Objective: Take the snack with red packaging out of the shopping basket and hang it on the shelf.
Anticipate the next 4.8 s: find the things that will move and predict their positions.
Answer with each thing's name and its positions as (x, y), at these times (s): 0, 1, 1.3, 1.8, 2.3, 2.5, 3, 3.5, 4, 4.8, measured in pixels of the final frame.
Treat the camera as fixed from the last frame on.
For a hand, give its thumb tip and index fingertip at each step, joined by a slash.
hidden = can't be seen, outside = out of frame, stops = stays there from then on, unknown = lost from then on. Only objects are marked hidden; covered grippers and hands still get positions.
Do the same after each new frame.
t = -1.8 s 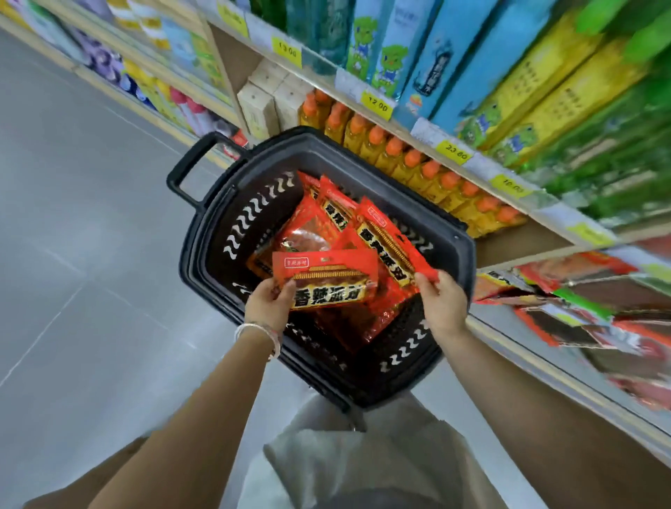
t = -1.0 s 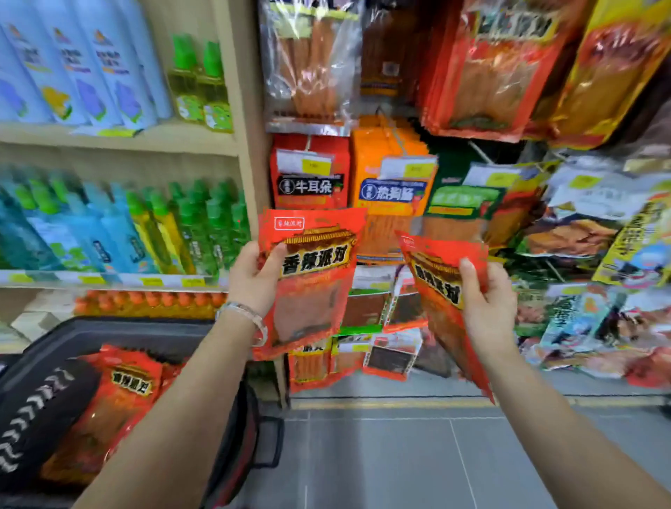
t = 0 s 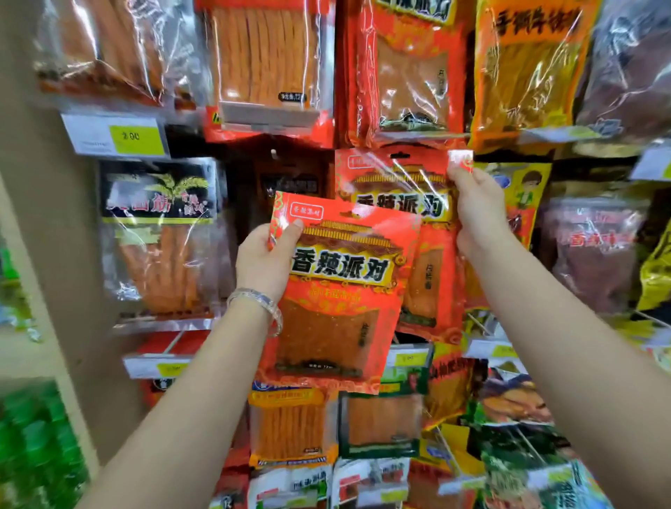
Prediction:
red snack packet: (414, 244) (381, 175) hidden hidden hidden hidden hidden hidden hidden hidden
red snack packet: (338, 294) (398, 267) (407, 236) (410, 237) (387, 237) (384, 237) (372, 226) (375, 234) stops
left hand: (297, 216)/(296, 239) (349, 211)/(327, 158) (384, 191)/(379, 129) (393, 191)/(385, 122) (363, 260)/(367, 220) (355, 293)/(364, 241) (356, 283)/(362, 239) (329, 454)/(341, 434) unknown
right hand: (444, 165)/(441, 177) (430, 183)/(423, 200) (444, 152)/(436, 169) (445, 162)/(443, 175) (417, 230)/(437, 195) (391, 271)/(395, 235) (387, 268)/(386, 222) (383, 436)/(385, 437) unknown

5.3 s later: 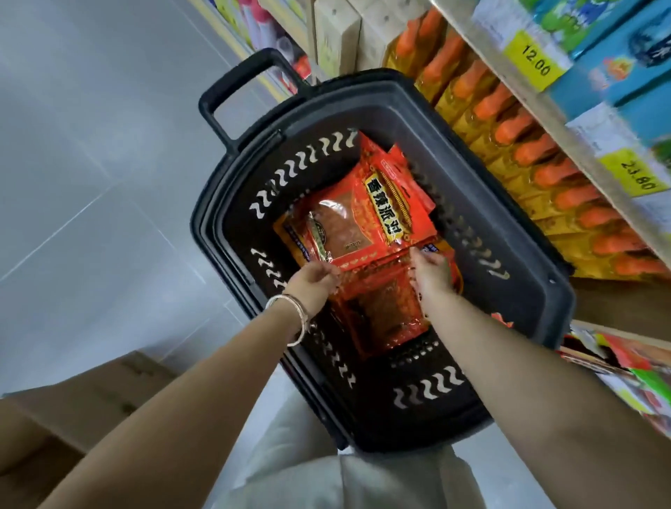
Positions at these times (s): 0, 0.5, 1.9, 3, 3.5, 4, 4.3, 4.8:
red snack packet: (362, 215) (379, 210) (425, 233) hidden hidden hidden hidden hidden
red snack packet: hidden (319, 223) (355, 276) hidden hidden hidden hidden hidden
left hand: (333, 277)/(342, 274) (328, 250)/(322, 244) (322, 260)/(315, 261) unknown
right hand: (411, 247)/(410, 254) (400, 236)/(402, 230) (454, 287)/(450, 287) unknown

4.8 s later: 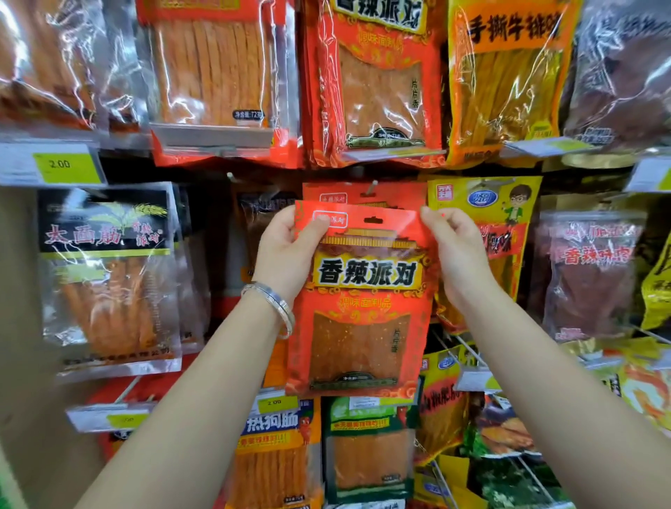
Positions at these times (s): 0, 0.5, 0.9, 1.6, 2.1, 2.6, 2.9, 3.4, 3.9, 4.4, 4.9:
red snack packet: (362, 301) (383, 264) (371, 266) (356, 250) (363, 271) stops
left hand: (327, 218)/(326, 206) (356, 208)/(343, 146) (358, 248)/(356, 189) (340, 321)/(348, 284) (333, 338)/(337, 327) outside unknown
right hand: (421, 208)/(427, 226) (432, 159)/(442, 178) (418, 187)/(433, 179) (379, 309)/(379, 257) (387, 318)/(384, 306) outside unknown

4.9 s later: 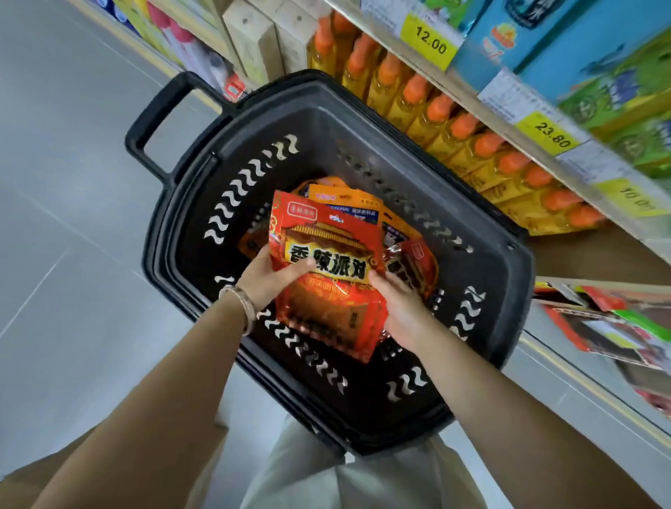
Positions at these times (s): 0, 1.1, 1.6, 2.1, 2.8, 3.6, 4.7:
red snack packet: (328, 273) (305, 242) (345, 276) outside hidden hidden hidden
red snack packet: (407, 271) (387, 297) (552, 371) outside hidden hidden hidden
left hand: (317, 258)/(303, 244) (280, 246)/(279, 252) (347, 316)/(346, 321) unknown
right hand: (363, 271)/(368, 269) (388, 288)/(408, 287) (566, 401)/(550, 383) outside unknown

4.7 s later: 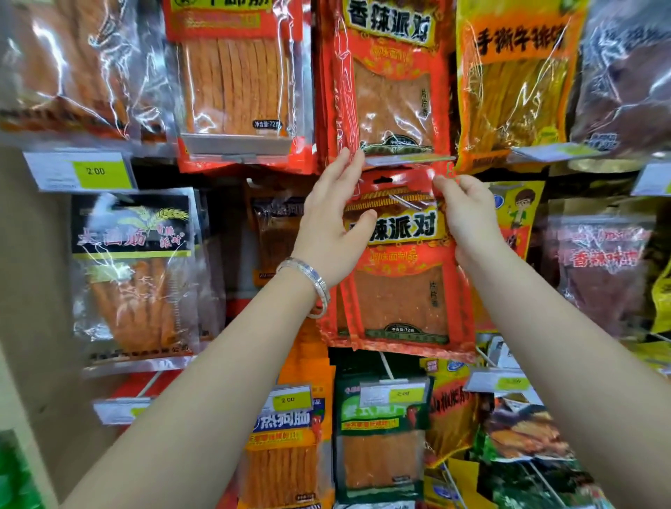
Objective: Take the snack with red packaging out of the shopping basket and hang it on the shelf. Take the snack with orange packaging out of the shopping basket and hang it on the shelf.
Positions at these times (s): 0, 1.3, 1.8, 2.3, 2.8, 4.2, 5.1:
red snack packet: (404, 262) (379, 268) stops
left hand: (370, 209)/(358, 148) outside unknown
right hand: (434, 174)/(433, 187) outside unknown

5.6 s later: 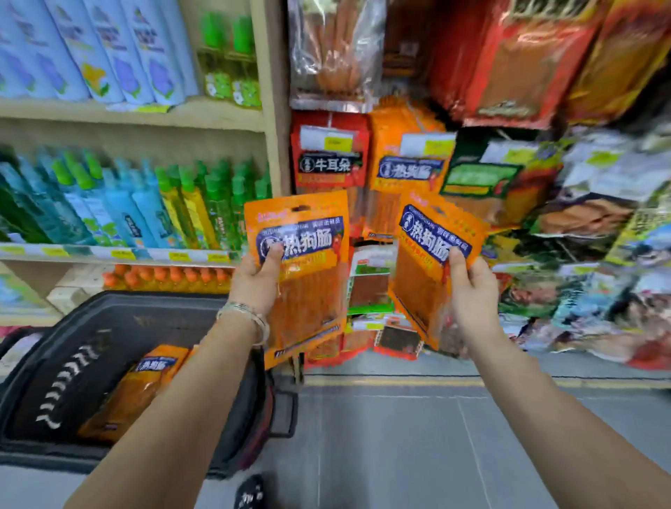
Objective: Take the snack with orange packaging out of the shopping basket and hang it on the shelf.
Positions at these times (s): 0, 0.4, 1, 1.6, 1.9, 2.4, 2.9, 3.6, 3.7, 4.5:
orange snack packet: (430, 268) (500, 173) (462, 38) (454, 47) (460, 33) (455, 25) (465, 9) hidden hidden hidden
orange snack packet: (302, 275) (362, 165) (361, 73) (366, 68) (367, 68) (367, 64) (389, 56) (442, 26) (442, 25) (427, 35)
left hand: (277, 240)/(270, 234) (346, 103)/(346, 113) outside/(347, 14) outside/(350, 1) outside outside outside outside outside (416, 73)/(415, 9)
right hand: (453, 250)/(448, 274) (559, 122)/(536, 136) outside outside outside outside outside outside outside (448, 40)/outside

